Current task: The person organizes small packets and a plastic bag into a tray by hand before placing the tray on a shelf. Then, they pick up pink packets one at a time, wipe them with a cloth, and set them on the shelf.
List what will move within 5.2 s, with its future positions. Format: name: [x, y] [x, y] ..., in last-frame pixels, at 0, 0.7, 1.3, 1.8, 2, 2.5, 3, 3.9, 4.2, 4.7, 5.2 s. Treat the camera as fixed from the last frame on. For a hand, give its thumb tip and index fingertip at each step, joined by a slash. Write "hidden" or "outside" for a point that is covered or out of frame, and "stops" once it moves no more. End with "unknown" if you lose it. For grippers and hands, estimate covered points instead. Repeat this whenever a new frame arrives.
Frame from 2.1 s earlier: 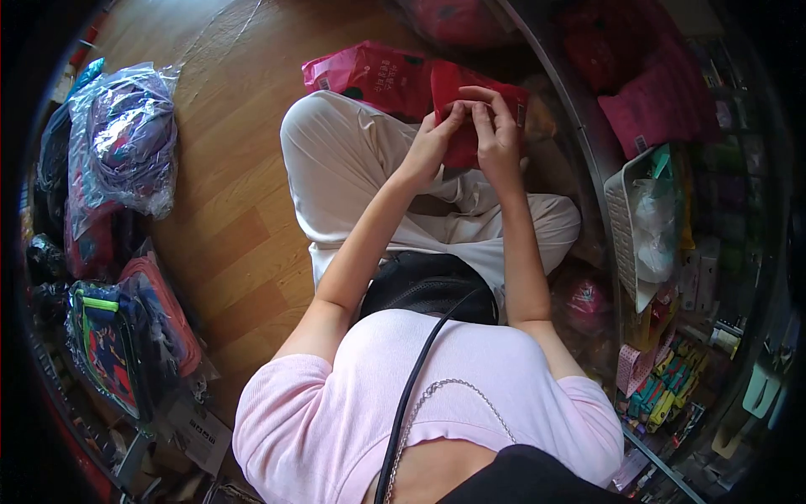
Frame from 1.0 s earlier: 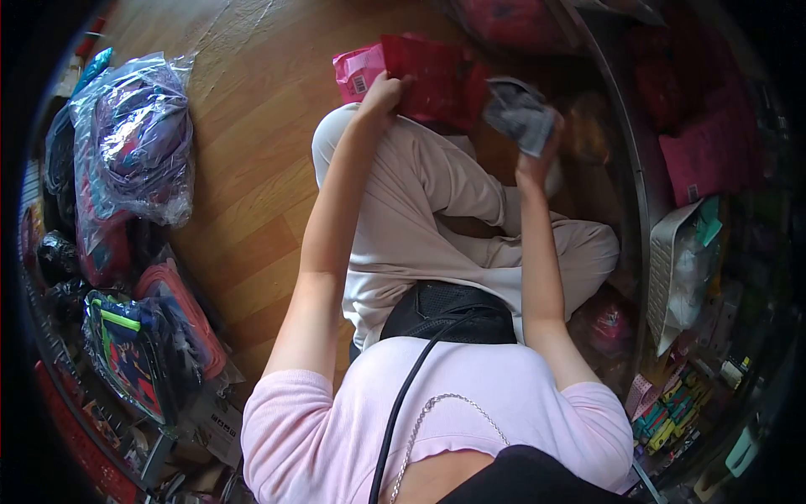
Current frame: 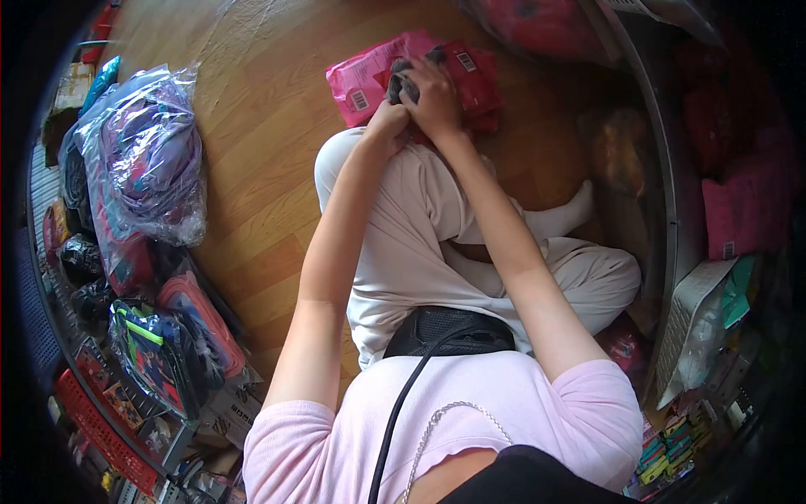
red tissue packet: [451, 86] [438, 86] [430, 78] [425, 76] [414, 78] [414, 74] [428, 80] [436, 80] stops
grey cloth: [405, 81] [446, 104] [458, 80] [460, 74] [423, 68] [432, 66] [514, 150] [577, 240] stops
left hand: [416, 99]/[419, 94] [422, 99]/[420, 86] [420, 101]/[419, 93] [416, 106]/[417, 90] [412, 107]/[411, 91] [410, 104]/[408, 89] [404, 95]/[374, 73] unknown
right hand: [409, 86]/[411, 70] [444, 105]/[436, 87] [451, 85]/[447, 67] [453, 79]/[447, 61] [426, 69]/[417, 54] [436, 71]/[425, 50] [513, 154]/[505, 138] [581, 239]/[584, 226] stops

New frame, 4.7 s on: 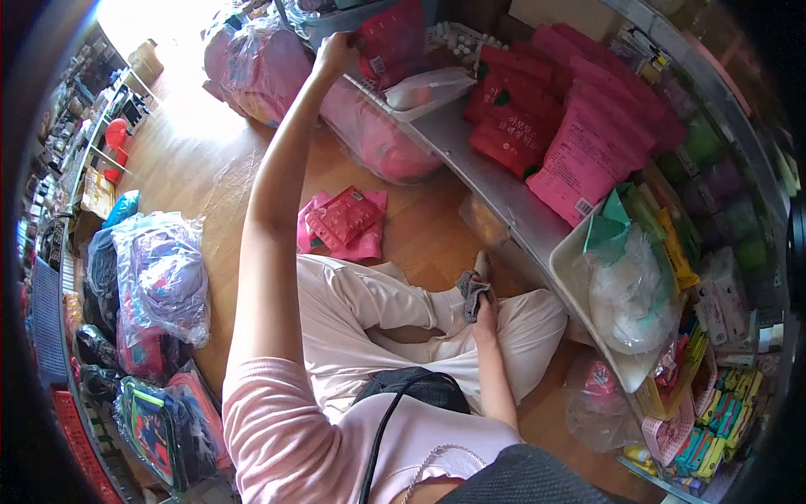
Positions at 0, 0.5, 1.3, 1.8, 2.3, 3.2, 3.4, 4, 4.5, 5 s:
red tissue packet: [392, 43] [317, 129] [463, 193] [443, 194] [427, 196] [391, 220] [391, 209] [374, 232] [404, 198] [396, 207]
grey cloth: [472, 294] [473, 296] [469, 264] [415, 224] [396, 227] [430, 224] [403, 232] [440, 254] [406, 240] [424, 209]
left hand: [363, 45]/[357, 40] [288, 150]/[310, 133] [423, 205]/[429, 197] [398, 212]/[417, 205] [389, 214]/[403, 210] [359, 213]/[381, 208] [368, 216]/[389, 214] [340, 209]/[362, 209] [370, 216]/[391, 204] [377, 220]/[395, 201]
right hand: [476, 291]/[473, 279] [476, 292]/[472, 280] [464, 273]/[466, 243] [419, 228]/[417, 194] [401, 231]/[397, 199] [408, 226]/[414, 201] [398, 226]/[405, 192] [428, 252]/[422, 242] [409, 216]/[419, 187] [411, 201]/[413, 175]

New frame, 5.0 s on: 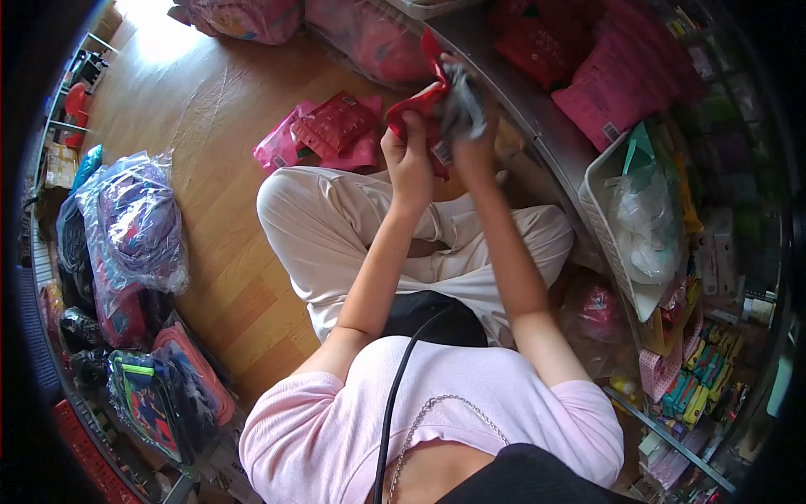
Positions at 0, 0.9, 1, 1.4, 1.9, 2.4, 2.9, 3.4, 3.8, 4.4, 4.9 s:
red tissue packet: [426, 101] [385, 87] [377, 73] [456, 114] [445, 110] [464, 110] [477, 110] [482, 113] [471, 110] [477, 118] [573, 79]
grey cloth: [462, 105] [419, 147] [415, 157] [495, 163] [457, 179] [438, 180] [419, 119] [416, 108] [423, 122] [433, 90] [549, 87]
left hand: [409, 111]/[427, 93] [366, 96]/[381, 85] [364, 90]/[371, 74] [438, 172]/[477, 156] [444, 167]/[417, 122] [413, 159]/[414, 143] [444, 146]/[428, 95] [431, 109]/[417, 72] [471, 112]/[469, 69] [446, 79]/[455, 50] [592, 88]/[616, 69]
right hand: [448, 94]/[451, 66] [417, 156]/[422, 124] [421, 164]/[420, 132] [537, 118]/[470, 102] [481, 119]/[459, 110] [500, 124]/[471, 111] [510, 129]/[478, 107] [516, 134]/[487, 107] [492, 134]/[466, 109] [488, 141]/[476, 118] [584, 100]/[575, 84]

